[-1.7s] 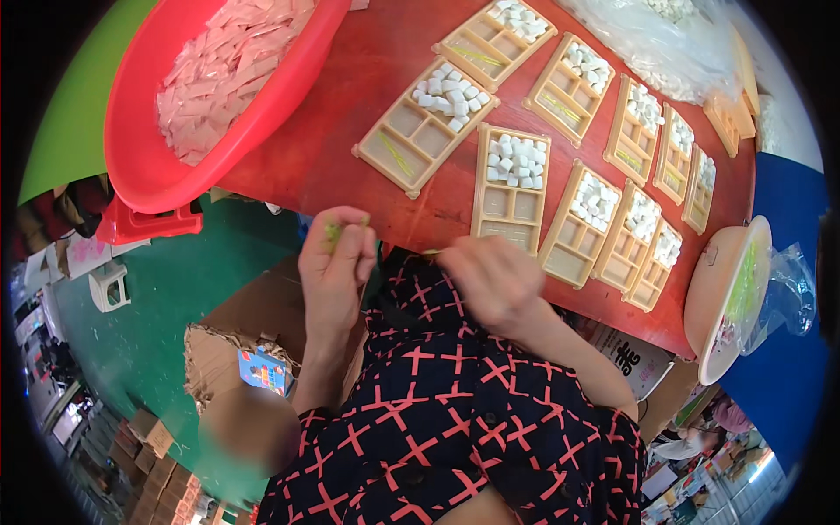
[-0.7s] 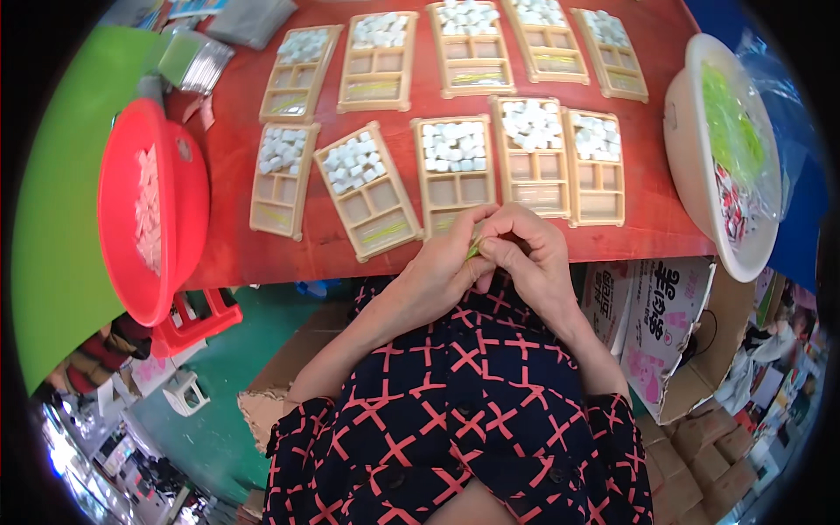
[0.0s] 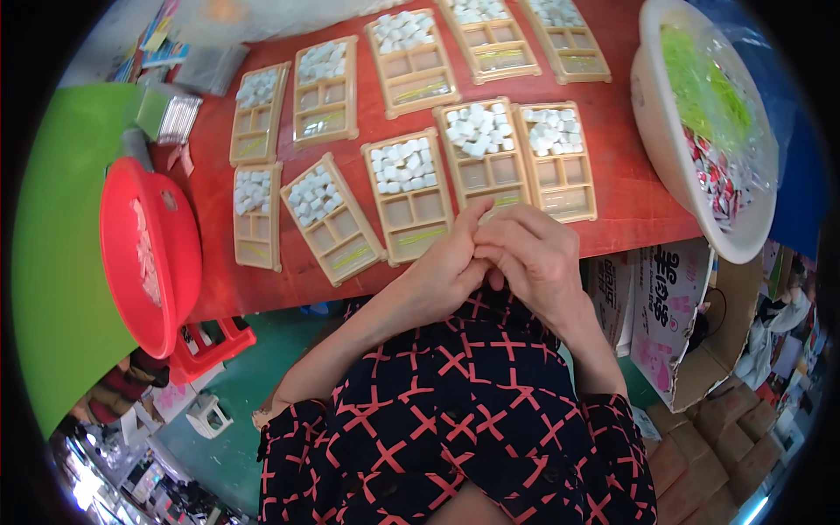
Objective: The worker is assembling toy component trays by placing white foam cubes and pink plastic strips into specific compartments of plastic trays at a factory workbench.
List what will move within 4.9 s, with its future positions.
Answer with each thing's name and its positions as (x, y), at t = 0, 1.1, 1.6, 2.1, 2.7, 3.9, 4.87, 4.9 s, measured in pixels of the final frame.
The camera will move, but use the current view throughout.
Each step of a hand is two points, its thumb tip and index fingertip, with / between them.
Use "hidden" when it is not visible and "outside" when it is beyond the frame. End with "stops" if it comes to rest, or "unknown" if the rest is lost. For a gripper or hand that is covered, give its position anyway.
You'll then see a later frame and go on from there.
clear bag of green sticks: (715, 92) (735, 81) (742, 111) (716, 64) stops
bunch of pink strips: hidden hidden hidden hidden (125, 256) (265, 274) (345, 225) (349, 226)
pink plastic strip: hidden hidden hidden hidden hidden (260, 144) (244, 138) (244, 138)
left hand: (492, 253)/(494, 195) (719, 151)/(740, 122) (740, 71)/(743, 51) (204, 230)/(175, 207) (126, 253)/(124, 242) (249, 241)/(255, 229) (341, 161)/(335, 160) (348, 162)/(342, 161)
right hand: (491, 242)/(492, 232) (764, 105)/(766, 97) (761, 137)/(763, 108) (557, 7)/outside (271, 113)/(243, 88) (266, 136)/(270, 126) (319, 151)/(306, 135) (328, 149)/(318, 137)

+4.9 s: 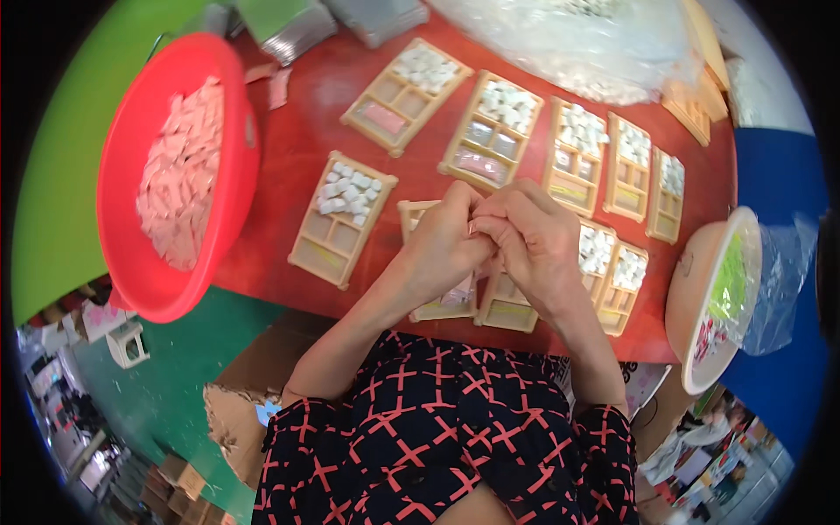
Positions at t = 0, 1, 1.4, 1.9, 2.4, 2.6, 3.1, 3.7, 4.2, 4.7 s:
bunch of pink strips: (462, 278) (545, 283) (568, 278) (569, 256) (594, 243) (598, 257) (600, 251) (611, 279) (591, 292) (525, 297)
pink plastic strip: hidden (588, 246) (598, 254) (610, 222) (630, 200) stops
pink plastic strip: hidden hidden hidden hidden hidden (622, 245) (662, 223) (674, 220) stops
pink plastic strip: hidden hidden hidden hidden hidden hidden hidden (629, 274) (609, 322) (612, 324)
pink plastic strip: hidden hidden hidden hidden hidden hidden hidden hidden (602, 300) (568, 302)
left hand: (492, 221)/(481, 213) (571, 255)/(572, 226) (597, 247)/(595, 249) (598, 217)/(592, 220) (609, 190)/(612, 199) (616, 215)/(612, 215) (620, 201)/(623, 203) (622, 275)/(618, 269) (597, 291)/(603, 277) (535, 287)/(541, 261)
right hand: (500, 210)/(498, 192) (600, 247)/(600, 240) (619, 258)/(624, 247) (633, 216)/(629, 209) (632, 228)/(634, 213) (617, 243)/(620, 229) (671, 228)/(672, 218) (618, 286)/(621, 277) (621, 317)/(622, 307) (585, 303)/(589, 298)

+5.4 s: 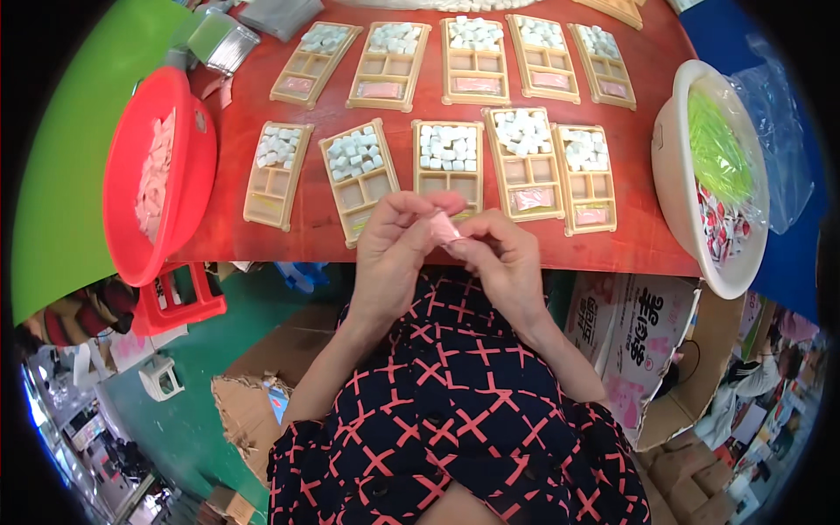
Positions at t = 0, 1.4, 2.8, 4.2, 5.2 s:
beige compartment tray: (361, 180) (381, 177) (373, 166) stops
left hand: (428, 221)/(427, 206) (370, 249)/(355, 230) (181, 168)/(184, 151) (279, 222)/(272, 212) (271, 154)/(258, 139)
right hand: (461, 240)/(459, 237) (415, 218)/(417, 210) (592, 143)/(587, 138) (294, 183)/(288, 178) (358, 36)/(338, 19)

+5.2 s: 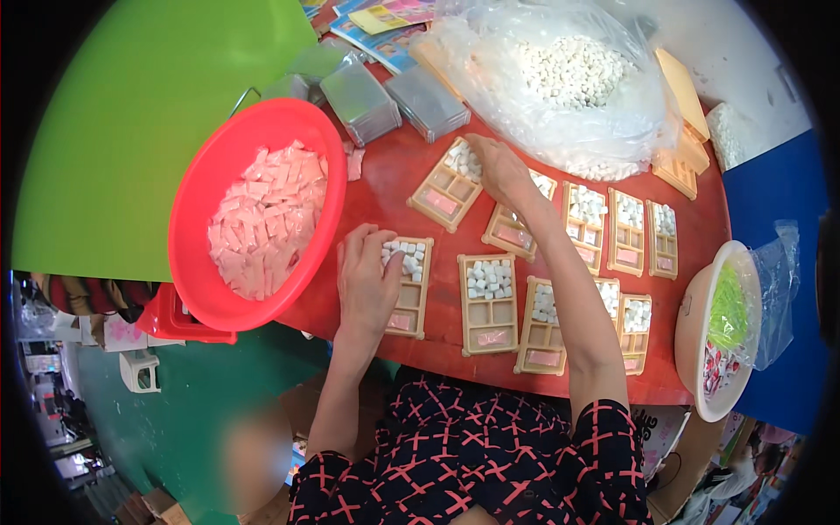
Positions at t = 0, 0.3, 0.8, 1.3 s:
large clear bag of white cubes: (558, 85) (558, 85) (558, 85) (568, 72)
beige compartment tray: (450, 182) (453, 197) (468, 202) (468, 202)
left hand: (395, 256)/(388, 237) (416, 218)/(412, 201) (530, 122)/(548, 90) (511, 47)/(506, 41)
right hand: (483, 162)/(469, 137) (478, 160)/(455, 140) (550, 113)/(546, 101) (563, 124)/(596, 108)

